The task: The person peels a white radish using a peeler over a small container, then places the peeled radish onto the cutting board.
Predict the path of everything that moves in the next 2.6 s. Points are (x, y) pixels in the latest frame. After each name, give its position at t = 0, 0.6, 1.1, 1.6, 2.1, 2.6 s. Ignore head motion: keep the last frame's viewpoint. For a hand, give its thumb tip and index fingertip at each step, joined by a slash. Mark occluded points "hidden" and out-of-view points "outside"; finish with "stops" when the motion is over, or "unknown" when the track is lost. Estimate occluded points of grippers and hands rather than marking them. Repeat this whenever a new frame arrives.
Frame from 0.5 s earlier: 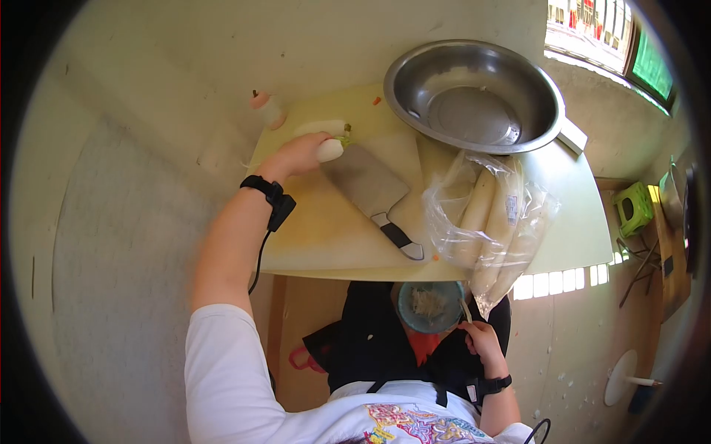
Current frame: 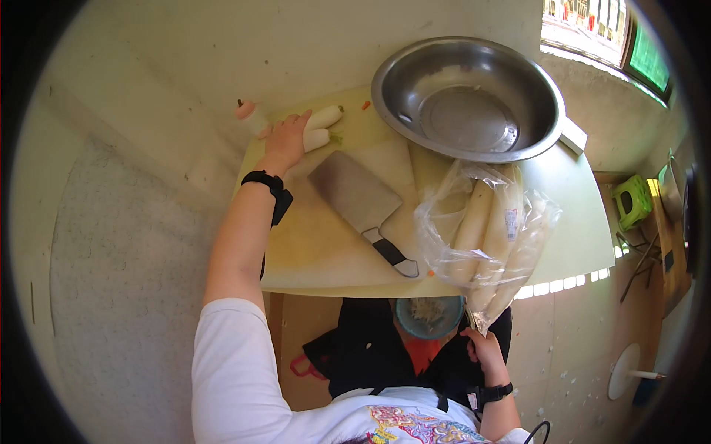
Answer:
left hand: (295, 139)/(309, 113) (324, 149)/(321, 111) (486, 244)/(488, 229) (468, 270)/(473, 247) (470, 284)/(476, 261) (478, 288)/(473, 284)

